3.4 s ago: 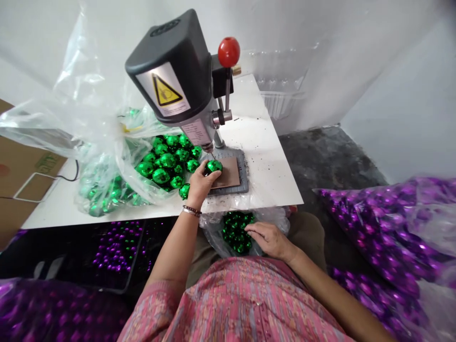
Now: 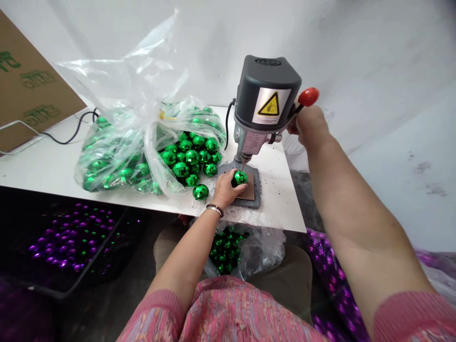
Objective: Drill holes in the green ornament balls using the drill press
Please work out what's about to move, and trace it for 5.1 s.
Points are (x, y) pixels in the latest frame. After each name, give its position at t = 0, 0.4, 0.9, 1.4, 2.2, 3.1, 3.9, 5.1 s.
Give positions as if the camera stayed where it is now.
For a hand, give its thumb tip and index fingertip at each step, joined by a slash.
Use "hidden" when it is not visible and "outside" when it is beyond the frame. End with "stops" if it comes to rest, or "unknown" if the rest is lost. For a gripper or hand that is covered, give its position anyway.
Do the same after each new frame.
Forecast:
drill press lever with red knob: (308, 97) (308, 98) (308, 100) (309, 105) (310, 139) (301, 157) (296, 166) (310, 131)
green ornament ball: (240, 179) (240, 179) (239, 179) (240, 178) (240, 178) (240, 178) (240, 179) (238, 214)
left hand: (244, 185)/(238, 170) (244, 184)/(238, 170) (243, 184)/(237, 169) (243, 184)/(238, 170) (243, 184)/(237, 170) (244, 184)/(238, 170) (244, 185)/(238, 170) (233, 210)/(229, 191)

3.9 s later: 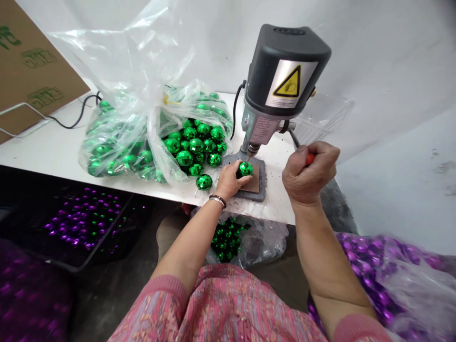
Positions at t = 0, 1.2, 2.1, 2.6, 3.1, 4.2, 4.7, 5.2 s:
drill press lever with red knob: (308, 158) (330, 118) (326, 124) (325, 123) (326, 120) (316, 142) (311, 154) (309, 161)
green ornament ball: (245, 170) (242, 206) hidden hidden hidden hidden hidden hidden
green ornament ball: (204, 181) (204, 181) (225, 171) (230, 170) (240, 165) (245, 170) stops
left hand: (249, 176)/(243, 162) (237, 201)/(233, 182) (221, 170)/(222, 167) (229, 166)/(224, 162) (244, 172)/(238, 160) (246, 178)/(242, 160) stops
right hand: (300, 151)/(302, 149) (341, 86)/(331, 107) (333, 92)/(323, 106) (333, 95)/(326, 111) (331, 94)/(329, 111) (309, 129)/(305, 134) (303, 142)/(302, 143) (301, 151)/(301, 150)

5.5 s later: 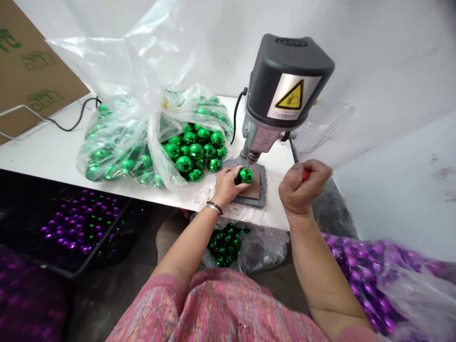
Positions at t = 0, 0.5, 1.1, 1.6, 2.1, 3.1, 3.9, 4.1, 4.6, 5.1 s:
drill press lever with red knob: (304, 174) (334, 122) (337, 125) (335, 131) (337, 133) (317, 159) (307, 171) (320, 161) (333, 130) (333, 133)
green ornament ball: (245, 176) (251, 192) hidden hidden hidden hidden hidden hidden hidden hidden
green ornament ball: hidden hidden (218, 159) (230, 169) (239, 171) (244, 175) (244, 174) (245, 175) (251, 198) hidden
left hand: (246, 184)/(243, 166) (218, 174)/(221, 164) (217, 162)/(214, 148) (229, 164)/(228, 159) (242, 176)/(238, 162) (246, 184)/(243, 164) (245, 184)/(243, 165) (246, 184)/(244, 165) (208, 184)/(206, 173) (211, 180)/(211, 169)
right hand: (299, 162)/(299, 164) (348, 92)/(328, 113) (347, 97)/(328, 115) (335, 102)/(330, 120) (339, 108)/(339, 124) (306, 148)/(306, 153) (298, 164)/(298, 165) (314, 147)/(310, 152) (344, 101)/(331, 124) (340, 110)/(327, 127)

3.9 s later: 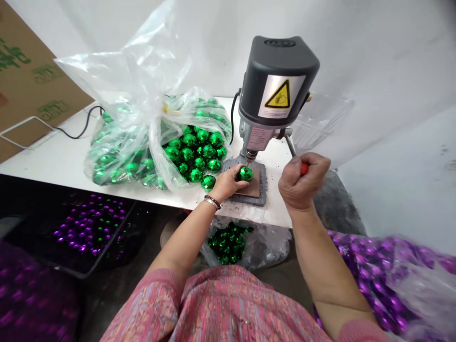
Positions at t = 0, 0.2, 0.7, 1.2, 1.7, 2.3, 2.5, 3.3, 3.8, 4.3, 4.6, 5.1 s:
drill press lever with red knob: (303, 168) (314, 158) (325, 127) (325, 130) (331, 125) (333, 124) (333, 125) (307, 161) (296, 172) (324, 134) (323, 136) (330, 132)
green ornament ball: (244, 174) (245, 174) (252, 197) hidden hidden hidden hidden hidden hidden hidden hidden hidden
green ornament ball: (208, 182) (208, 182) (208, 184) (213, 181) (233, 171) (245, 172) (248, 174) (247, 174) (245, 174) (245, 185) (240, 218) hidden
green ornament ball: (214, 164) (214, 164) (214, 164) (214, 164) (214, 164) (214, 164) (214, 164) (214, 164) (214, 164) (214, 164) (215, 165) (224, 167)
left hand: (246, 183)/(243, 165) (246, 183)/(244, 165) (209, 184)/(207, 174) (211, 180)/(212, 170) (236, 173)/(230, 162) (243, 180)/(240, 163) (246, 182)/(244, 164) (247, 182)/(244, 164) (246, 183)/(244, 165) (229, 192)/(238, 176) (212, 169)/(213, 159) (225, 172)/(222, 160)
right hand: (294, 161)/(294, 163) (308, 144)/(304, 149) (333, 98)/(323, 121) (330, 107)/(320, 124) (323, 106)/(327, 124) (324, 106)/(328, 122) (326, 108)/(325, 126) (295, 151)/(296, 153) (291, 161)/(292, 162) (326, 110)/(317, 126) (324, 114)/(315, 127) (328, 116)/(314, 128)

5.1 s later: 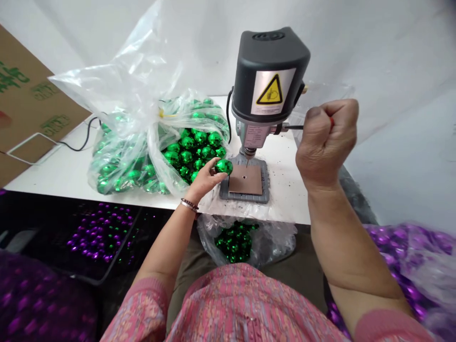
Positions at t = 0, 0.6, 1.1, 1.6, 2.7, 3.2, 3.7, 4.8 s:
drill press lever with red knob: (326, 124) (326, 125) (327, 122) (323, 76) (312, 147) (306, 158) (297, 168) (320, 128)
green ornament ball: (224, 167) (228, 171) (236, 170) (240, 170) (245, 174) (246, 173) (246, 173) hidden
left hand: (225, 173)/(222, 160) (232, 178)/(225, 163) (240, 177)/(233, 162) (242, 178)/(241, 162) (247, 181)/(246, 165) (247, 182)/(246, 164) (247, 182)/(247, 164) (211, 177)/(206, 162)
right hand: (322, 108)/(310, 122) (316, 108)/(308, 122) (315, 100)/(317, 119) (319, 52)/(327, 70) (299, 137)/(299, 144) (294, 152)/(293, 154) (290, 159)/(290, 161) (317, 110)/(315, 126)

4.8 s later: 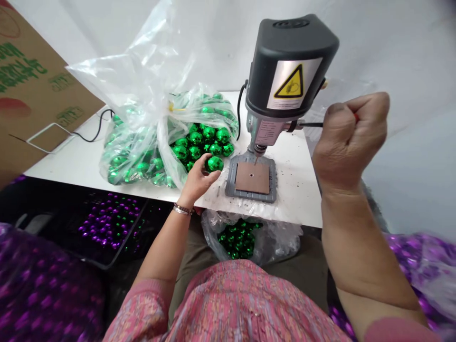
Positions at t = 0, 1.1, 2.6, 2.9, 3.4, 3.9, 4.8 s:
drill press lever with red knob: (342, 124) (348, 120) (311, 168) (346, 119) (341, 123) (351, 120) (347, 118)
green ornament ball: (214, 164) (260, 170) (254, 170) (251, 175) (253, 238) hidden hidden
green ornament ball: hidden (220, 162) (220, 162) (220, 162) (220, 160) (226, 162) (253, 170)
left hand: (218, 172)/(213, 157) (253, 176)/(252, 160) (255, 179)/(254, 160) (250, 187)/(254, 166) (223, 164)/(219, 154) (226, 162)/(226, 153) (255, 178)/(254, 163)
right hand: (339, 105)/(336, 122) (333, 104)/(334, 122) (305, 156)/(305, 159) (340, 102)/(336, 122) (342, 104)/(339, 122) (338, 103)/(340, 122) (331, 102)/(331, 118)

